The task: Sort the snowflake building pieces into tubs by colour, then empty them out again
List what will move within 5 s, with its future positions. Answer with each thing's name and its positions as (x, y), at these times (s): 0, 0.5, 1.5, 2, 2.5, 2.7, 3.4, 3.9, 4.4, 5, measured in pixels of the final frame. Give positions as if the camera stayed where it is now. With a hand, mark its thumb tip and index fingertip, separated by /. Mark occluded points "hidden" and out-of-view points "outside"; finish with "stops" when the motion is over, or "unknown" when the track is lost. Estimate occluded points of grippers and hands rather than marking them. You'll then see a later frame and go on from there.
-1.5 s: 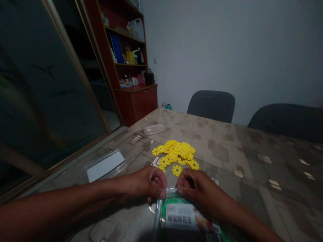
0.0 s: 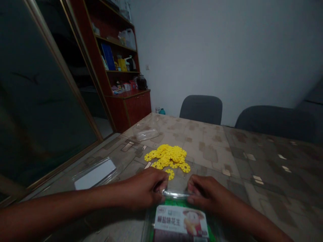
left hand: (160, 198)/(159, 193) (160, 194)/(160, 192) (172, 202)/(176, 193) (174, 199)/(177, 193) (175, 199)/(180, 195) (179, 200)/(182, 196) (181, 204)/(183, 196) (176, 208)/(175, 195) (165, 203)/(173, 196) (164, 201)/(173, 196)
right hand: (190, 199)/(193, 197) (188, 192)/(190, 192) (202, 203)/(196, 198) (203, 202)/(198, 197) (205, 208)/(203, 201) (205, 214)/(206, 203) (207, 215)/(215, 210) (207, 215)/(216, 212) (203, 210)/(216, 210) (200, 205)/(212, 203)

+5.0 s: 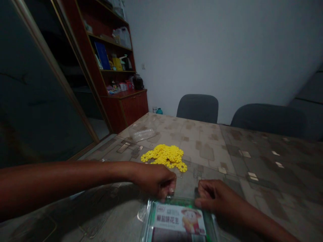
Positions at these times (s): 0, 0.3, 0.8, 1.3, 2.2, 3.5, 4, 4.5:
clear lid with peanut label: (179, 225) (180, 226) (184, 221) (187, 221) (184, 195) hidden (88, 181) (88, 181)
clear plastic tub: (180, 230) (180, 231) (184, 227) (186, 227) (183, 219) (181, 218) (177, 214) (176, 218)
green snowflake pieces: (180, 230) (180, 231) (184, 228) (186, 227) (181, 222) (182, 218) (177, 214) (176, 221)
left hand: (161, 202)/(169, 197) (162, 201)/(168, 196) (165, 195)/(172, 191) (166, 200)/(171, 192) (171, 172)/(176, 169) unknown
right hand: (197, 205)/(209, 202) (199, 203)/(205, 200) (188, 193)/(193, 196) (188, 190)/(193, 195) (199, 172)/(196, 178) (204, 202)/(199, 193) (194, 216)/(190, 184) (202, 229)/(179, 196)

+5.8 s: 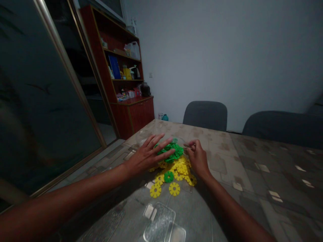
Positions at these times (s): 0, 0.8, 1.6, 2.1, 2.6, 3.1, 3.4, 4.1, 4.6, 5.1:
clear plastic tub: (169, 150) (170, 149) (148, 134) (149, 135) (148, 135) (152, 133) stops
green snowflake pieces: (171, 153) (177, 181) (177, 181) (177, 181) (174, 180) (185, 180) stops
left hand: (161, 159)/(173, 151) (152, 153)/(161, 148) (141, 125)/(138, 123) (140, 127)/(137, 126) (145, 137)/(137, 127) (146, 137)/(144, 126) (185, 170)/(192, 160) (214, 235)/(247, 237) outside (218, 210)/(218, 195)
right hand: (188, 148)/(188, 146) (189, 148)/(191, 150) (206, 162)/(203, 160) (198, 188)/(196, 168) (181, 195)/(180, 170) (210, 191)/(204, 177) (316, 218)/(299, 207) outside outside outside

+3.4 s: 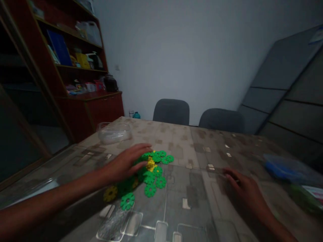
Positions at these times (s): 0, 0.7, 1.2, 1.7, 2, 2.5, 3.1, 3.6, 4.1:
frosted plastic tub: (285, 170) (288, 170) (275, 166) (196, 201) (188, 204) outside (153, 229) (146, 231) (148, 233)
plain translucent lid: (287, 163) (290, 164) (277, 160) (197, 194) (189, 198) (150, 237) (153, 223) (146, 224) (148, 226)
blue snowflake pieces: (282, 169) (277, 169) (261, 165) (194, 199) (185, 202) outside (150, 229) (145, 231) (146, 233)
left hand: (144, 162)/(151, 152) (165, 209)/(186, 200) (178, 211)/(197, 206) (170, 188)/(172, 177) (162, 189)/(164, 188) (159, 227)/(157, 214) (152, 216)/(152, 208) (135, 238)/(147, 183) (139, 229)/(147, 183)
right hand: (227, 175)/(222, 171) (286, 178)/(282, 174) (268, 169)/(263, 170) (183, 219)/(176, 218) (201, 176)/(196, 170) (177, 205)/(176, 207) (180, 197)/(184, 204) (162, 207)/(160, 204) (159, 201)/(155, 203)

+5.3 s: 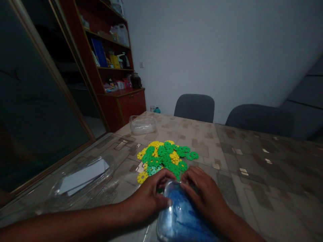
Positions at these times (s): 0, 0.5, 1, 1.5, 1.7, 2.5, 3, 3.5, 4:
frosted plastic tub: (188, 218) (192, 213) (191, 213) (188, 208) (188, 209) (190, 210) (192, 212) (193, 209) (199, 208)
plain translucent lid: (189, 212) (195, 203) (195, 204) (193, 202) (193, 202) (195, 203) (198, 201) (200, 202) (205, 197)
blue snowflake pieces: (186, 219) (189, 212) (187, 211) (186, 206) (186, 209) (188, 209) (190, 211) (191, 207) (197, 206)
left hand: (174, 207)/(174, 185) (174, 187)/(171, 176) (176, 184)/(175, 174) (188, 177)/(176, 174) (190, 175)/(179, 173) (183, 167)/(180, 178) (188, 182)/(178, 181) (186, 167)/(178, 173) (187, 169)/(182, 172)
right hand: (182, 183)/(183, 188) (186, 179)/(195, 186) (204, 187)/(205, 196) (200, 184)/(208, 195) (200, 186)/(212, 198) (210, 203)/(223, 205) (215, 199)/(226, 199) (214, 185)/(229, 197) (222, 180)/(234, 199)

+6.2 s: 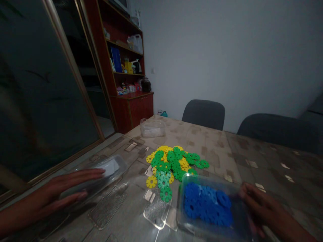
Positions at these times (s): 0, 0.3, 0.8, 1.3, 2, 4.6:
frosted plastic tub: (211, 207) (205, 163) (186, 149) (180, 156) (183, 130) (181, 132)
plain translucent lid: (96, 176) (97, 168) stops
blue snowflake pieces: (207, 204) (203, 159) (185, 149) (177, 188) stops
left hand: (90, 188)/(105, 174) (139, 165)/(148, 156) (168, 146)/(169, 142) (161, 150)/(157, 152) (177, 126)/(175, 123) (175, 129)/(172, 128)
right hand: (234, 193)/(242, 207) (226, 159)/(230, 167) (204, 153)/(201, 150) (203, 167)/(200, 168) (211, 161)/(209, 155) unknown

